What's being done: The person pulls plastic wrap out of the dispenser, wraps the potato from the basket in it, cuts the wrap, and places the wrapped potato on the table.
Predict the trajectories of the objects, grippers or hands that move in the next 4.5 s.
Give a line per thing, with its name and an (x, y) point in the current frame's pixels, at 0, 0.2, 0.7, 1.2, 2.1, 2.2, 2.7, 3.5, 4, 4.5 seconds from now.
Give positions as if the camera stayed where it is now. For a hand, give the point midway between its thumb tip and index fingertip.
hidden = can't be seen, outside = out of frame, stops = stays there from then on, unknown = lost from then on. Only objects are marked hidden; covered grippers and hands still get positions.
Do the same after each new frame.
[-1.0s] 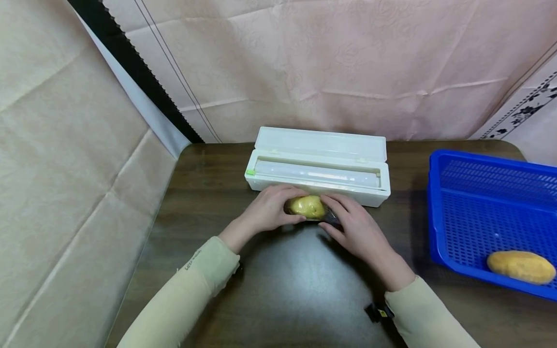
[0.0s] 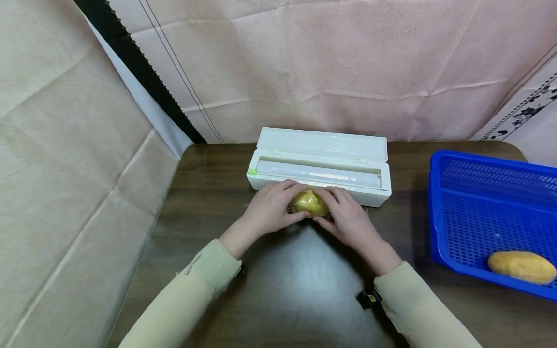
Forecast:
yellow-green potato: (310, 203) (311, 204) (312, 202) (311, 200) (311, 195) (311, 194) (311, 185) (313, 162) (314, 151) (311, 166)
sheet of clear plastic wrap: (310, 201) (310, 201) (310, 200) (309, 198) (309, 194) (309, 193) (309, 185) (311, 164) (311, 154) (308, 168)
left hand: (308, 201) (306, 204) (304, 199) (303, 198) (304, 194) (304, 194) (302, 184) (304, 161) (304, 150) (302, 166)
right hand: (312, 205) (312, 203) (315, 200) (315, 202) (316, 197) (315, 197) (317, 187) (321, 164) (323, 154) (321, 170)

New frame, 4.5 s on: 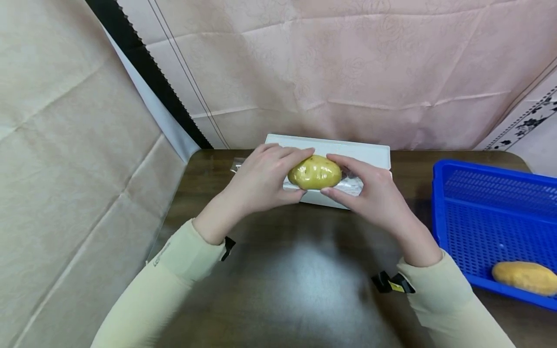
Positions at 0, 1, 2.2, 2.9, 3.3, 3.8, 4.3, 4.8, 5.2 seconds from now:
yellow-green potato: (315, 172) (309, 228) stops
sheet of clear plastic wrap: (312, 174) (309, 219) (311, 214) (309, 215) (310, 216) (305, 218) stops
left hand: (306, 172) (302, 227) (308, 226) (299, 225) (297, 218) (272, 196) (260, 181) (262, 177) (264, 178)
right hand: (324, 176) (314, 229) (321, 226) (320, 227) (321, 227) (322, 231) (316, 223) (300, 202) (287, 190)

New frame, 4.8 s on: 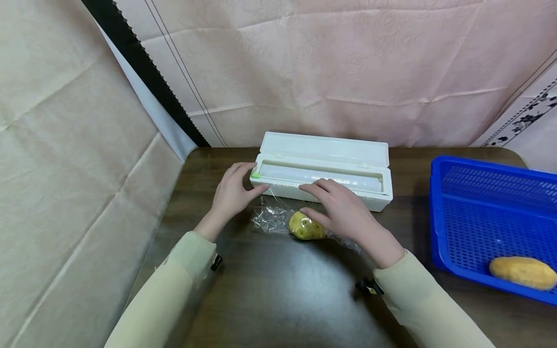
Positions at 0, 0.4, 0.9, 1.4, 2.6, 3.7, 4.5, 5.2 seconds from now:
small green slide cutter: (256, 175) (256, 175) (256, 175) (256, 175) (255, 176) (269, 178) (301, 181) (318, 183)
right hand: (298, 199) (285, 187) (267, 181) (259, 178) (256, 174) (272, 177) (302, 181) (322, 183)

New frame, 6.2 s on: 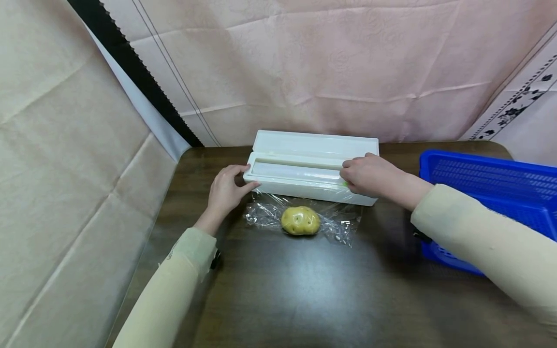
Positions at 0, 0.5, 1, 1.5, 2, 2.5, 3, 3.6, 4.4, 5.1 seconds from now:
sheet of clear plastic wrap: (302, 214) (302, 214) (302, 214) (302, 214) (302, 214) (301, 215) (301, 219) (301, 225) stops
small green slide cutter: (346, 184) (363, 186) (366, 187) hidden hidden hidden hidden hidden (378, 189) (378, 189)
left hand: (253, 175) (253, 175) (253, 175) (254, 175) (254, 174) (251, 181) (251, 202) (248, 221) (248, 239) (254, 238)
right hand: (350, 184) (367, 187) (371, 189) (369, 188) (358, 189) (357, 192) (361, 203) (359, 217) (352, 233) (347, 232)

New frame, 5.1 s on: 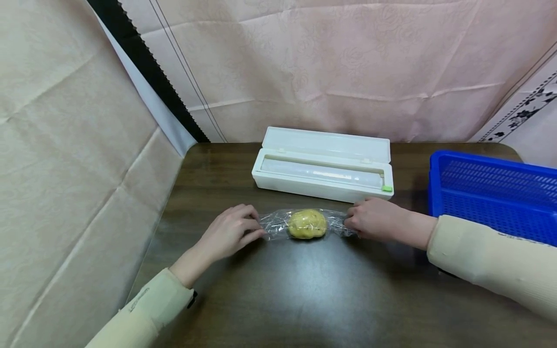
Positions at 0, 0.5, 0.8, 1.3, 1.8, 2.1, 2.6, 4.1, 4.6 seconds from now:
yellow-green potato: (307, 223) (307, 223) (307, 223) (309, 221) (309, 220) (309, 219) (309, 219) (310, 212) (313, 208)
sheet of clear plastic wrap: (307, 223) (305, 222) (306, 222) (309, 221) (308, 220) (307, 219) (308, 219) (307, 212) (309, 208)
left hand: (261, 235) (262, 228) (277, 218) (306, 223) (303, 219) (303, 218) (302, 217) (305, 212) (307, 207)
right hand: (354, 232) (350, 223) (337, 222) (320, 222) (317, 227) (315, 227) (316, 226) (318, 215) (320, 206)

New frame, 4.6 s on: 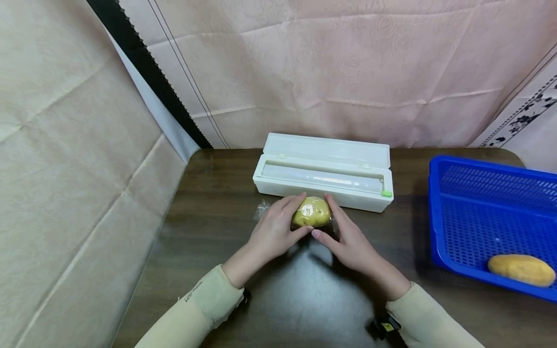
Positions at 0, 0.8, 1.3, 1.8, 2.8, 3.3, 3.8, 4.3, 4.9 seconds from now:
yellow-green potato: (312, 212) (315, 208) (316, 206) (319, 209) (327, 210) (327, 209) (331, 212) (330, 206) (333, 212)
sheet of clear plastic wrap: (309, 212) (311, 208) (313, 207) (316, 210) (323, 210) (323, 209) (327, 212) (326, 207) (330, 212)
left hand: (307, 211) (310, 208) (311, 207) (315, 208) (323, 210) (322, 209) (327, 213) (325, 207) (330, 213)
right hand: (320, 210) (334, 199) (343, 197) (339, 200) (347, 201) (356, 200) (351, 196) (357, 197) (350, 193)

